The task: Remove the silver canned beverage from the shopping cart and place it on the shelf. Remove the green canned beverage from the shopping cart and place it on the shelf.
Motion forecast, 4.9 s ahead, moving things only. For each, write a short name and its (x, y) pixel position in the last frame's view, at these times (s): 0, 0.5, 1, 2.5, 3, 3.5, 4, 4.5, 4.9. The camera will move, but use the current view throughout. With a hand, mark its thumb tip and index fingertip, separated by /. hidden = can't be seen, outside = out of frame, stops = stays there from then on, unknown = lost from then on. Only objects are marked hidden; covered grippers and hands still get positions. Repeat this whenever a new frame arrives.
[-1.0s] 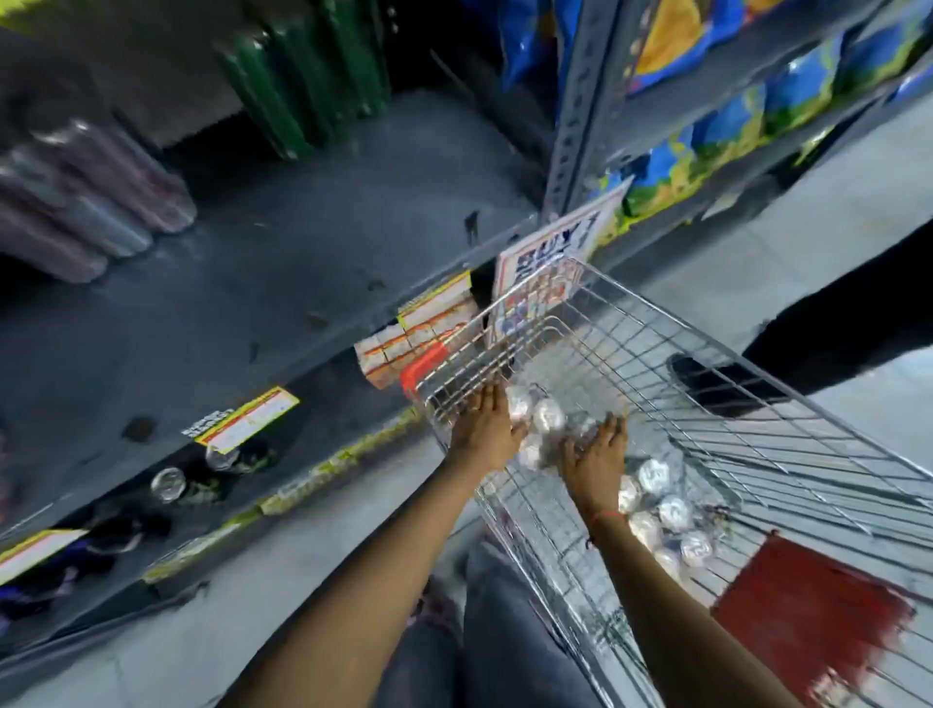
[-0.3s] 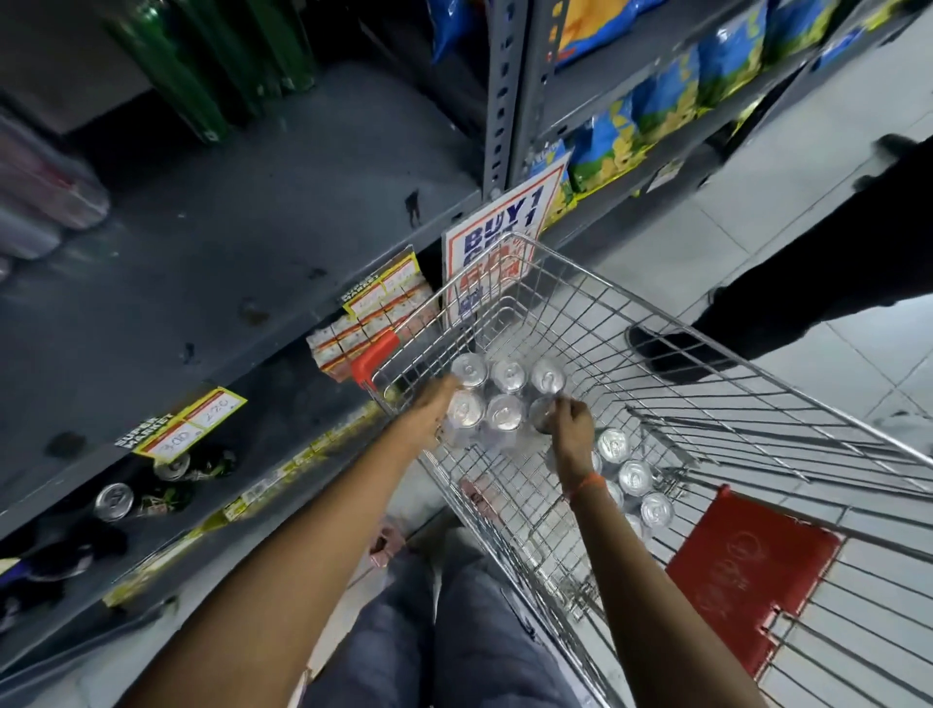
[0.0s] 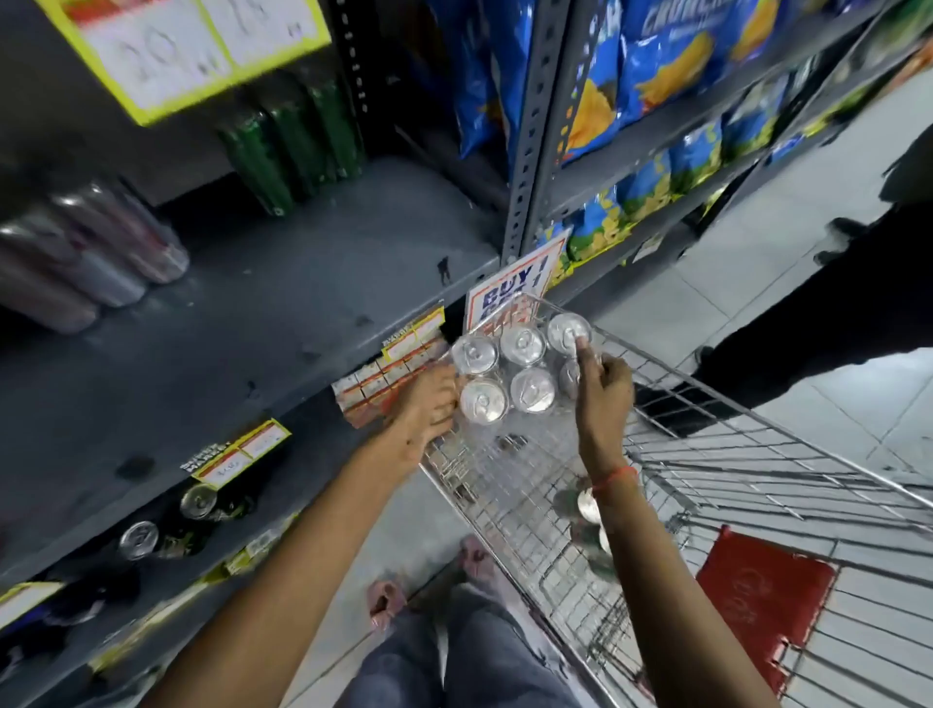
six-pack of silver cans: (522, 375) (352, 320) (181, 354) hidden hidden (117, 387) stops
six-pack of green cans: (593, 521) hidden hidden (624, 518) (626, 526) (584, 451) (404, 270) (320, 209) (344, 223)
left hand: (459, 372)/(472, 386) (158, 356)/(209, 340) outside (589, 490)/(576, 452) (605, 495)/(599, 488) (537, 419)/(548, 435) (335, 270)/(358, 271) (284, 226)/(286, 227) (377, 289)/(325, 275)
right hand: (587, 337)/(585, 364) (351, 241)/(372, 289) (69, 272)/(112, 312) (618, 556)/(649, 563) (635, 534)/(628, 559) (686, 424)/(620, 456) (526, 116)/(469, 200) (381, 30)/(367, 136) (416, 134)/(392, 169)

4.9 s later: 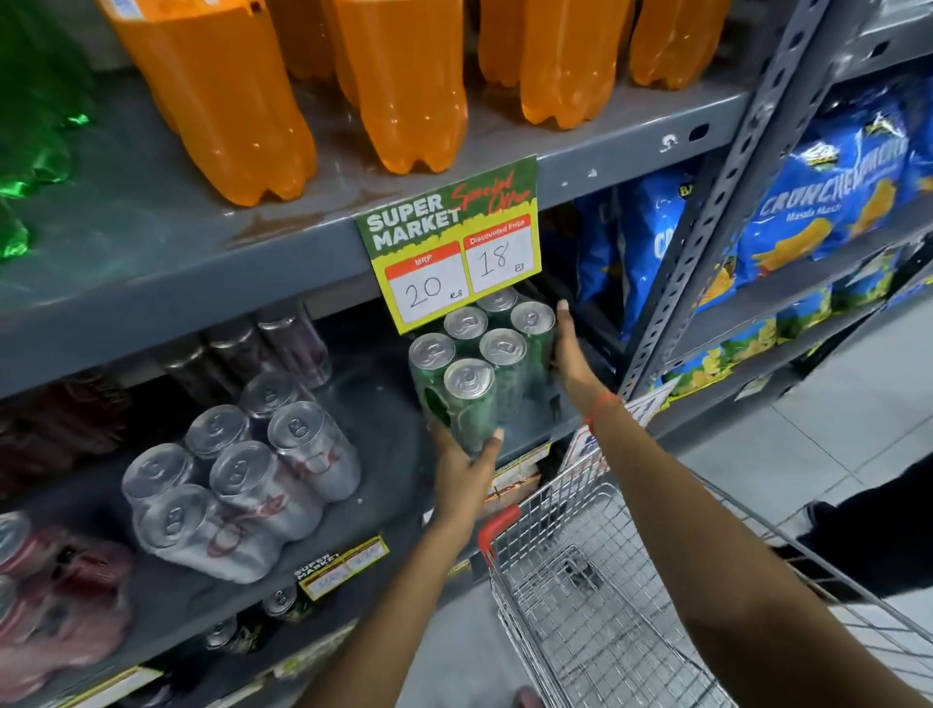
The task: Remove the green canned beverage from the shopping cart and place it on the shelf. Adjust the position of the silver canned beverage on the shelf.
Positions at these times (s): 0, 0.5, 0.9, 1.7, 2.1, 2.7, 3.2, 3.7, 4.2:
six-pack of silver cans: (241, 479) (241, 479) (241, 479) (241, 479) (241, 479) (301, 448) (322, 447) (331, 443) (329, 438)
six-pack of green cans: (483, 368) (507, 364) (521, 362) (521, 361) (529, 364) stops
left hand: (505, 432)/(453, 408) (504, 429)/(479, 428) (511, 432)/(490, 429) (512, 431)/(488, 423) (351, 443)/(290, 404) (268, 547)/(229, 545) (267, 553)/(235, 533) stops
right hand: (555, 299)/(522, 318) (589, 334)/(554, 340) (612, 351)/(578, 345) (607, 349)/(575, 352) (436, 401)/(455, 356) (325, 488)/(322, 460) (330, 509)/(338, 480) (337, 499)/(348, 471) (335, 496)/(346, 469)

